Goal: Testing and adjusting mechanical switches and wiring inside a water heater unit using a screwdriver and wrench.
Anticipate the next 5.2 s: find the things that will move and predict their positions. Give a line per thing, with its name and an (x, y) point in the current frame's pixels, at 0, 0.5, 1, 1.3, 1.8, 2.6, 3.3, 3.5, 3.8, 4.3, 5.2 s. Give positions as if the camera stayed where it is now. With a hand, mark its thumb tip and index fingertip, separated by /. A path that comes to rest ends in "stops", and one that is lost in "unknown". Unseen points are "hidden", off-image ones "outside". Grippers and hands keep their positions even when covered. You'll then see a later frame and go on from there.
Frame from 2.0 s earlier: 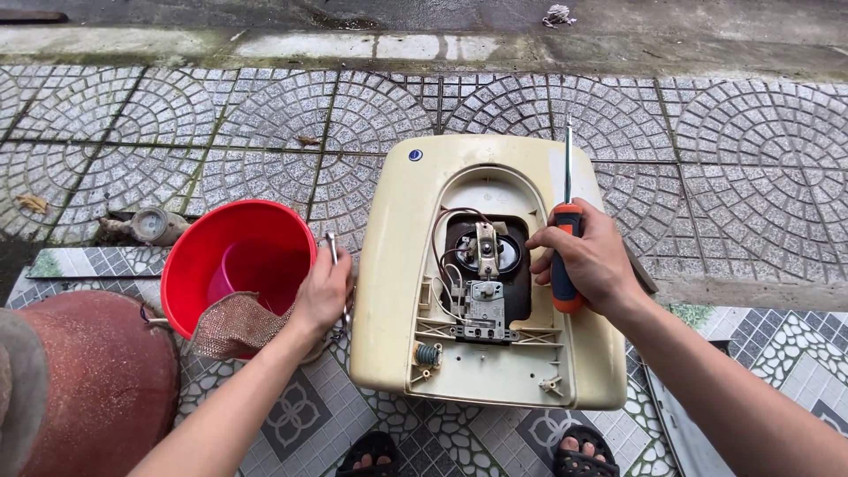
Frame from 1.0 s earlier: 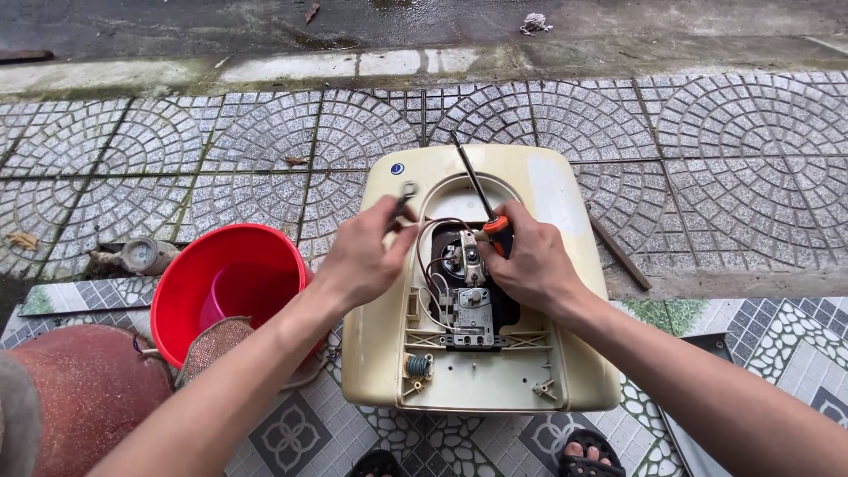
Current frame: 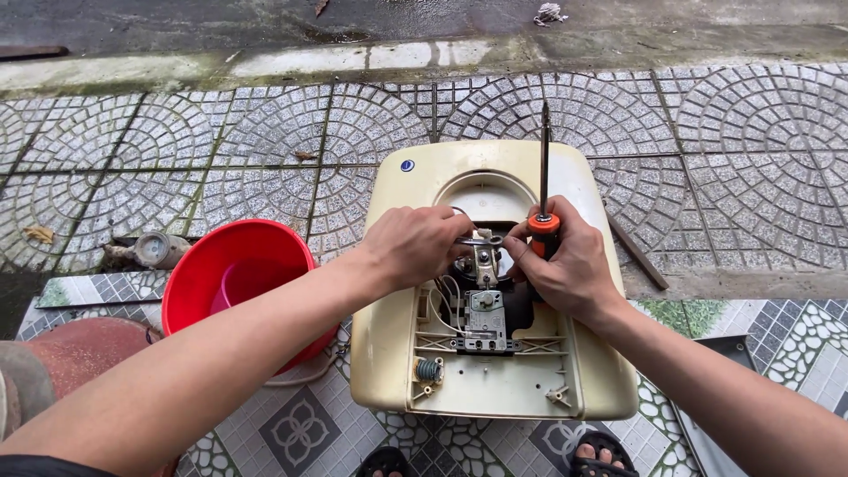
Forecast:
silver wrench: (466, 242) (461, 233) (456, 240) (453, 238) (452, 240) (449, 240) (453, 243) (453, 243) (449, 233) (444, 229) (451, 229)
orange and blue screwdriver: (543, 220) (545, 217) (544, 216) (543, 215) (543, 214) (544, 214) (550, 216) (545, 236) (547, 237) (553, 233) (539, 232)
left hand: (462, 249)/(458, 234) (457, 261)/(446, 264) (447, 261)/(439, 271) (447, 256)/(444, 268) (447, 255)/(447, 270) (451, 261)/(453, 263) (452, 258)/(452, 261) (456, 261)/(454, 263) (453, 264)/(451, 256) (442, 257)/(454, 248) (455, 260)/(461, 244)
right hand: (509, 240)/(522, 227) (511, 240)/(524, 224) (511, 240)/(522, 224) (511, 241)/(522, 223) (512, 241)/(521, 223) (515, 239)/(523, 223) (540, 207)/(549, 153) (538, 209)/(514, 193) (549, 235)/(520, 204) (546, 234)/(526, 203) (530, 249)/(516, 213)

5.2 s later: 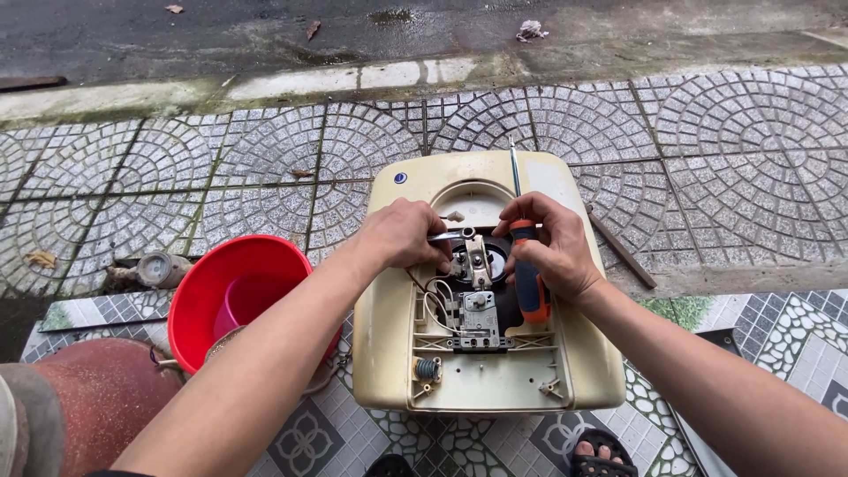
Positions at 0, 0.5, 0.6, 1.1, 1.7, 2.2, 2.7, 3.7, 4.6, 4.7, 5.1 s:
silver wrench: (443, 237) (441, 238) (440, 238) (399, 218) (456, 231) (432, 236) (424, 271) (431, 240) (443, 262) (445, 262) (441, 254)
left hand: (448, 266)/(452, 251) (450, 268)/(452, 254) (451, 270)/(452, 254) (436, 237)/(429, 234) (449, 223)/(450, 221) (451, 242)/(463, 233) (427, 260)/(424, 260) (432, 245)/(435, 242) (439, 246)/(447, 251) (441, 245)/(452, 249) (436, 232)/(460, 246)

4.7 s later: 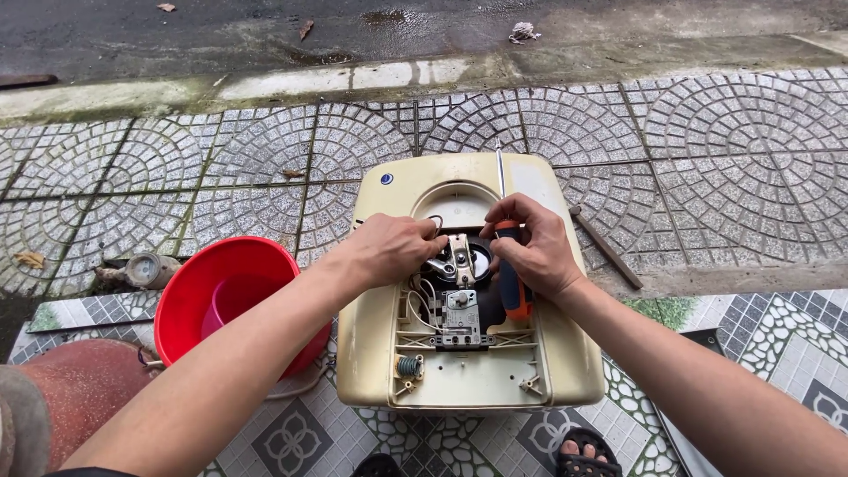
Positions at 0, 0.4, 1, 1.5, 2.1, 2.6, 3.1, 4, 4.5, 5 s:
silver wrench: (429, 262) (425, 254) (430, 260) (428, 247) (424, 252) (422, 249) (423, 248) (421, 241) (424, 236) (430, 229)
left hand: (424, 245)/(437, 249) (420, 232)/(445, 246) (417, 247)/(434, 255) (426, 247)/(442, 244) (416, 249)/(442, 244) (413, 250)/(443, 246) (405, 245)/(441, 243) (431, 255)/(432, 250) (433, 250)/(432, 241) (439, 250)/(436, 229)

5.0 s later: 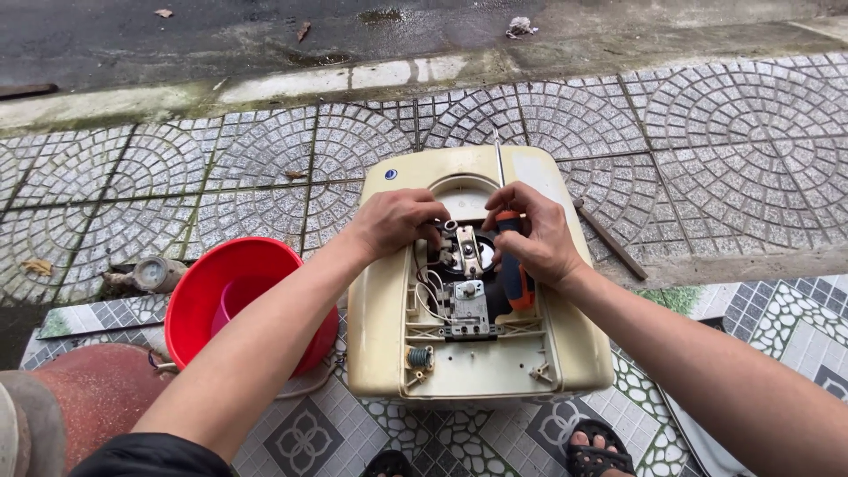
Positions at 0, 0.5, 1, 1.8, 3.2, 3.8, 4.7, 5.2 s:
silver wrench: (435, 224) (436, 218) (434, 226) hidden (525, 258) hidden hidden hidden
orange and blue screwdriver: (509, 225) (509, 225) (511, 228) (508, 243) (541, 275) (537, 281) (539, 283) (329, 334)
left hand: (444, 245)/(441, 223) (446, 245)/(435, 220) (447, 251)/(433, 230) (482, 286)/(521, 256) (567, 306)/(548, 241) (547, 294)/(575, 256) (561, 295)/(561, 275) (348, 336)/(348, 301)
right hand: (499, 239)/(487, 208) (498, 239)/(490, 207) (499, 240)/(491, 211) (510, 225)/(485, 212) (536, 311)/(542, 306) (543, 301)/(533, 297) (522, 306)/(533, 293) (544, 350)/(520, 297)

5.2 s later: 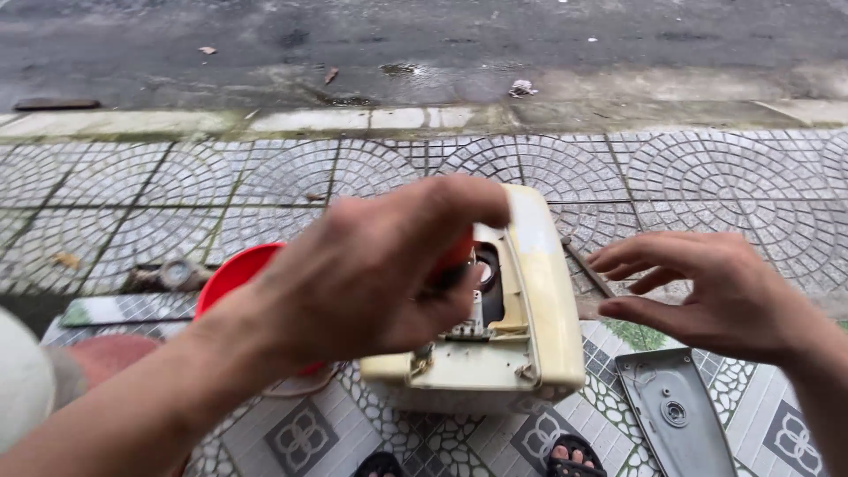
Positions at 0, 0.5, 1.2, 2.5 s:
cream water heater: (466, 294) (462, 304) (512, 283) (552, 219)
left hand: (458, 268)/(491, 224) (322, 425)/(329, 391) (363, 369)/(348, 359) (451, 252)/(468, 251)
right hand: (610, 322)/(592, 271) (538, 320)/(572, 261) (620, 358)/(648, 269) (708, 332)/(697, 277)

